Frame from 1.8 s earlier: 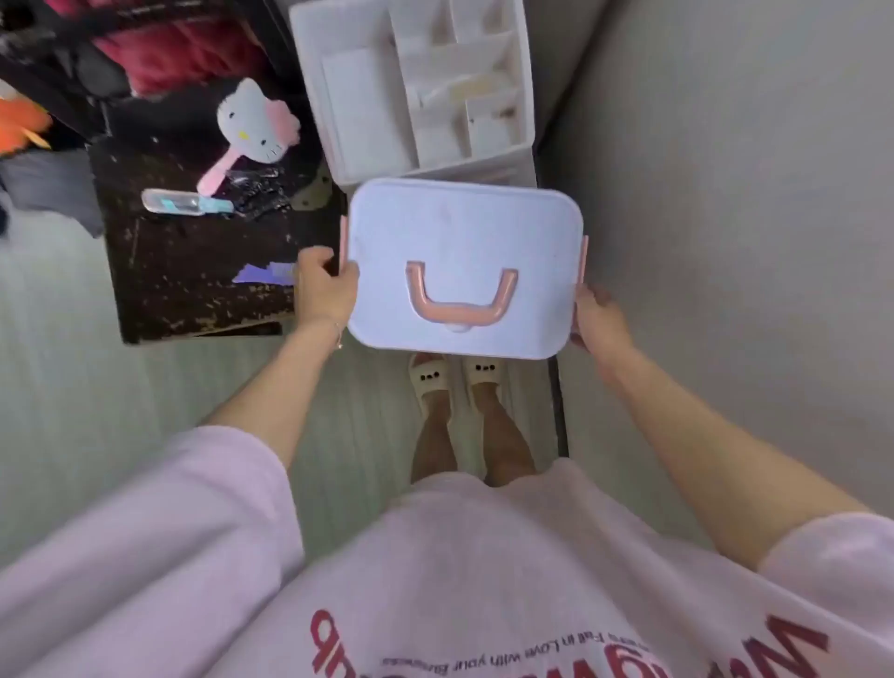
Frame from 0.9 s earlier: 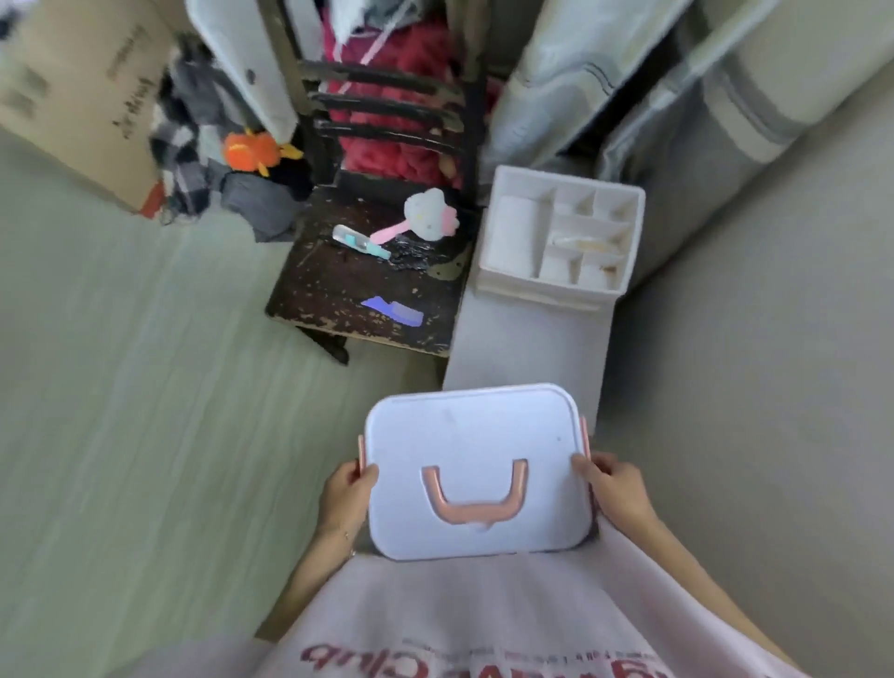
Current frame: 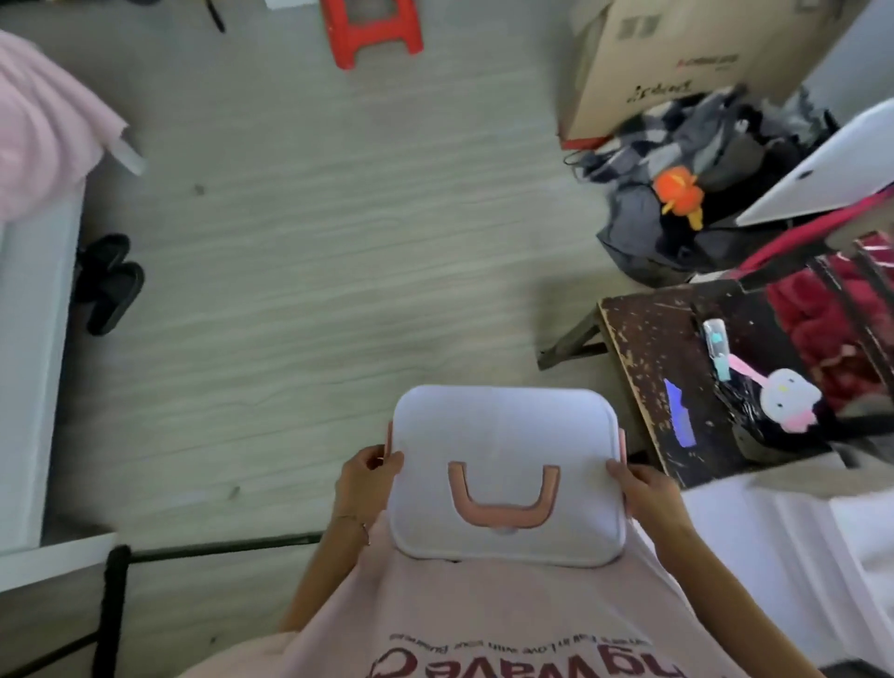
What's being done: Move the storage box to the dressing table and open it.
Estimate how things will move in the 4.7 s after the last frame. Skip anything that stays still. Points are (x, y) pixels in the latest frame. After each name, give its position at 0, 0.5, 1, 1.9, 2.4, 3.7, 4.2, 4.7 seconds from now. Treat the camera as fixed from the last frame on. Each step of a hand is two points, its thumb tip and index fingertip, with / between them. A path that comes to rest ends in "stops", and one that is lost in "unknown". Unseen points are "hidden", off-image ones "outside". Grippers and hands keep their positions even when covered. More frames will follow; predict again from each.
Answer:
pink storage box: (506, 479) (388, 333) (326, 172) (235, 38) outside outside outside outside
white lid with pink handle: (506, 475) (379, 318) (314, 149) (220, 12) outside outside outside outside
left hand: (397, 460)/(400, 461) (280, 323)/(285, 327) (213, 150)/(224, 158) (144, 20)/(151, 26) outside outside outside outside
right hand: (608, 464)/(613, 493) (465, 285)/(471, 300) (390, 123)/(399, 143) outside/(290, 5) outside outside outside outside

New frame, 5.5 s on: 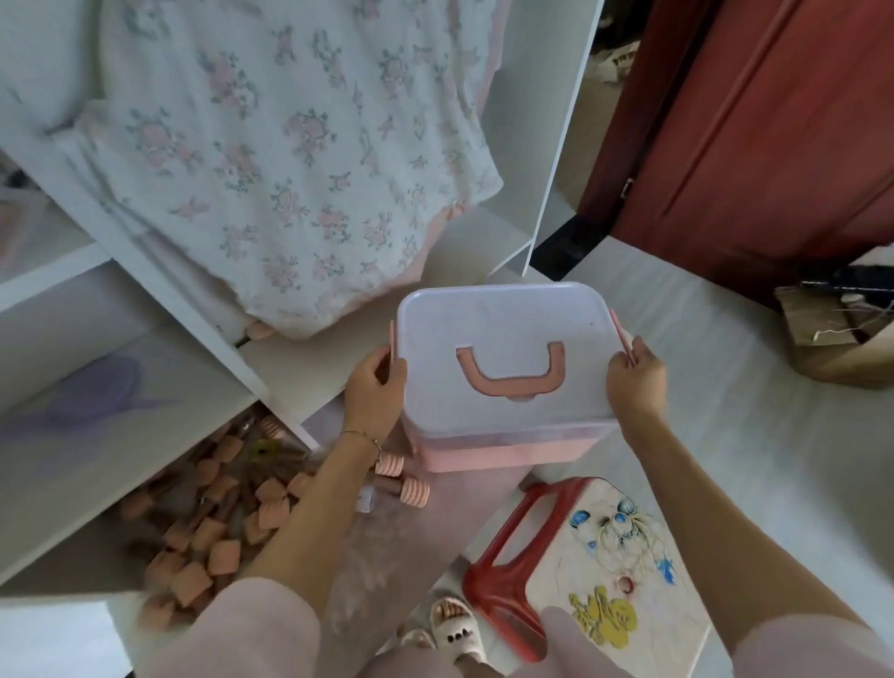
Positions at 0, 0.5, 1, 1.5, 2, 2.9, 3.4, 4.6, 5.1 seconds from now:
pink storage box: (508, 405) (497, 398) (538, 358) stops
clear tray of manicure tools: (511, 433) (494, 430) (475, 432) stops
left hand: (403, 355)/(410, 354) (394, 365)/(385, 353) (371, 402)/(373, 400) (472, 322)/(456, 289) (511, 306)/(492, 277) (613, 293)/(576, 252) (604, 323)/(585, 292) (415, 387)/(377, 383) (441, 434)/(447, 415)
right hand: (622, 360)/(607, 347) (590, 324)/(601, 304) (586, 331)/(600, 308) (607, 313)/(595, 318) (596, 308)/(585, 322) (602, 332)/(589, 318) (593, 354)/(585, 353) (482, 372)/(465, 356) (432, 386)/(424, 365)

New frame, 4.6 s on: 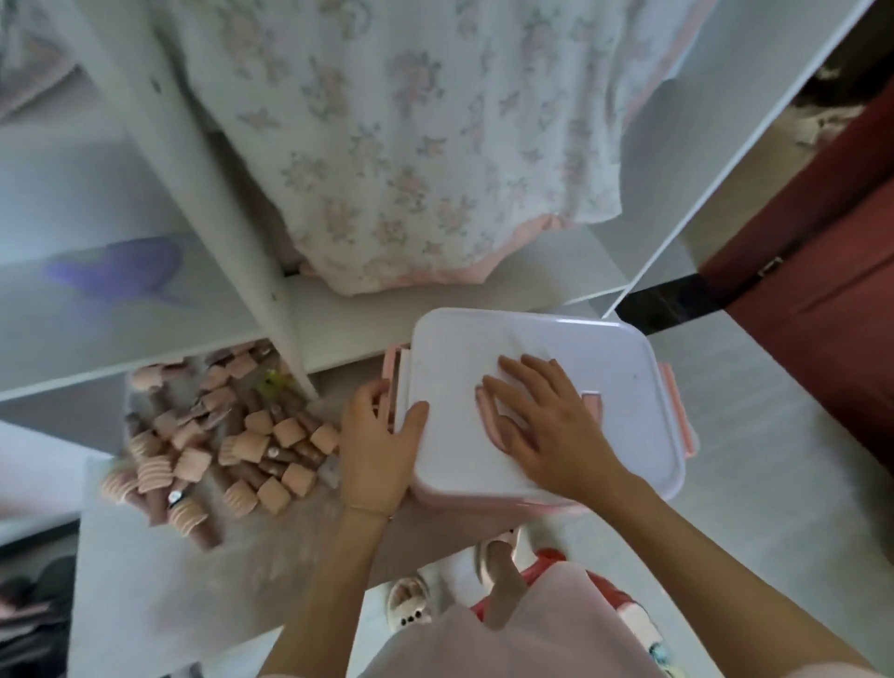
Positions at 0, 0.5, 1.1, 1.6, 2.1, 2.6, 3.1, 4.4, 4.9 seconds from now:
white lid with pink handle: (542, 405) (542, 405) (542, 405) (542, 405) (542, 405) (542, 405) (594, 398) (446, 298) (422, 298)
left hand: (419, 399)/(385, 378) (425, 463)/(436, 447) (450, 450)/(442, 434) (435, 460)/(440, 443) (391, 412)/(393, 397) (513, 368)/(500, 330) (511, 370)/(501, 348) (326, 354)/(319, 341) (333, 344)/(330, 346)
right hand: (497, 415)/(488, 387) (433, 409)/(439, 380) (431, 418)/(427, 394) (432, 426)/(426, 396) (464, 419)/(442, 388) (575, 449)/(555, 389) (595, 419)/(585, 414) (413, 241)/(397, 258) (427, 288)/(407, 290)

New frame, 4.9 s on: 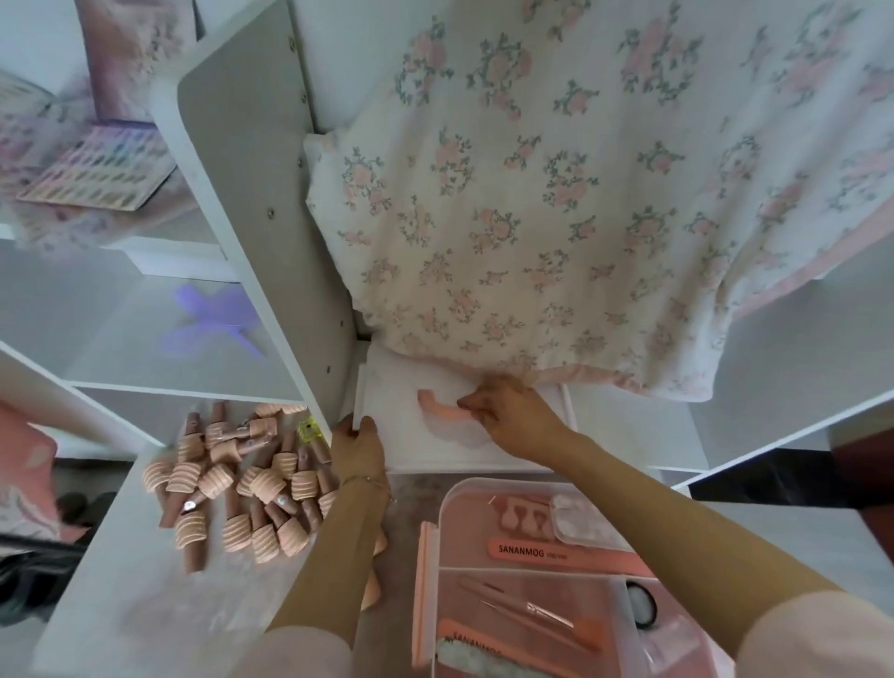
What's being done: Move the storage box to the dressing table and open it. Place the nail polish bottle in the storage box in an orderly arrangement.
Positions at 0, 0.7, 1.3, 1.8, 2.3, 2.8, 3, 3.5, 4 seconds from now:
white lid with pink handle: (464, 417) (487, 424) (487, 424) (487, 424) hidden hidden hidden hidden hidden
clear tray of manicure tools: (573, 584) (573, 584) (549, 606) (504, 516) (475, 441) (467, 436) (465, 435) (446, 442) (442, 430)
left hand: (370, 421)/(370, 418) (413, 424)/(395, 399) (451, 489)/(457, 476) (410, 426)/(407, 403) (376, 448)/(344, 418) (391, 442)/(333, 407) (389, 458)/(329, 426) (359, 478)/(321, 453) (365, 475)/(342, 454)
right hand: (476, 403)/(459, 395) (550, 515)/(534, 495) (600, 596)/(579, 591) (551, 492)/(528, 487) (496, 410)/(473, 402) (486, 408)/(471, 391) (529, 422)/(514, 395) (601, 450)/(584, 434) (592, 423)/(562, 429)

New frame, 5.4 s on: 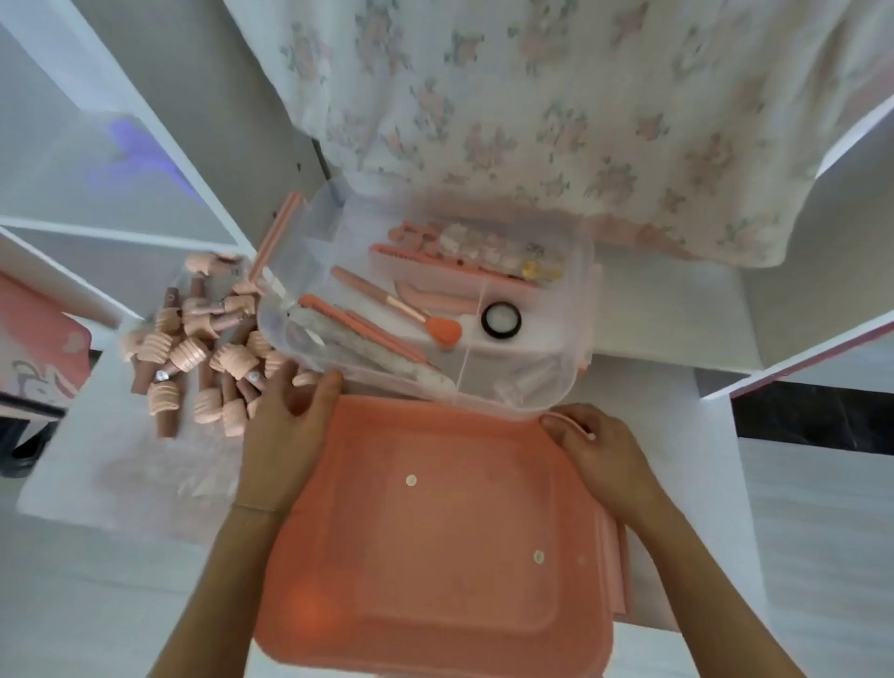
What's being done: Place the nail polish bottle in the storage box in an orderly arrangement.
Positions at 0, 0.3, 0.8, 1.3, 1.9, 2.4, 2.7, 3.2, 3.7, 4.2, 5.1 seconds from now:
pink storage box: (444, 538) (440, 522) (449, 548) (462, 546) stops
nail polish bottle: hidden hidden hidden (199, 408) (196, 420) (218, 505) (352, 511) (360, 462) (359, 454) stops
nail polish bottle: (165, 405) (165, 405) (165, 405) (171, 414) (163, 431) (115, 501) (200, 489) (238, 482) (246, 484) (311, 498) (361, 488)
left hand: (333, 371)/(308, 351) (335, 406)/(346, 378) (261, 432)/(276, 411) (151, 441)/(139, 429) (138, 439)/(139, 434) (37, 487)/(75, 496) (152, 471)/(173, 469) (236, 503)/(232, 460) (247, 519)/(239, 471) (311, 524)/(293, 516) (272, 516)/(265, 502)
right hand: (544, 415)/(534, 414) (550, 419)/(534, 417) (474, 486)/(485, 441) (212, 421)/(231, 417) (207, 421)/(202, 417) (211, 488)/(232, 458) (367, 499)/(351, 505) (361, 460)/(360, 457) (370, 461)/(369, 441) (294, 545)/(305, 526) (369, 492)/(349, 515)

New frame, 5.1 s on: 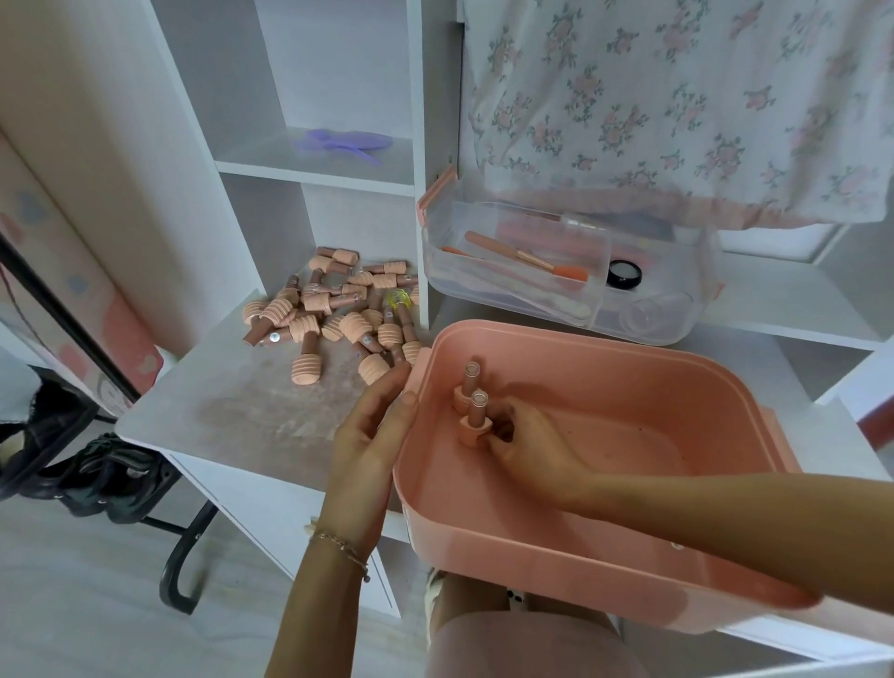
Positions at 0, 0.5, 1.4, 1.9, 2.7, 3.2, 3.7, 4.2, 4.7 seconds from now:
nail polish bottle: (306, 363) (306, 363) (306, 363) (306, 363) (303, 363) (263, 370) (261, 368) (273, 368) (418, 323)
nail polish bottle: (359, 331) (359, 331) (359, 331) (359, 331) (359, 331) (365, 336) (338, 288) (443, 312) (470, 439)
left hand: (411, 390)/(414, 363) (416, 392)/(424, 369) (412, 391)/(423, 369) (407, 402)/(426, 373) (306, 362)/(299, 349) (276, 369)/(256, 356) (275, 370)/(261, 350) (290, 362)/(291, 354) (438, 316)/(424, 298)
right hand: (480, 433)/(470, 433) (468, 418)/(482, 420) (472, 421)/(478, 414) (486, 414)/(493, 412) (365, 393)/(372, 392) (348, 328)/(352, 312) (323, 300)/(320, 291) (445, 299)/(435, 314) (468, 461)/(464, 458)

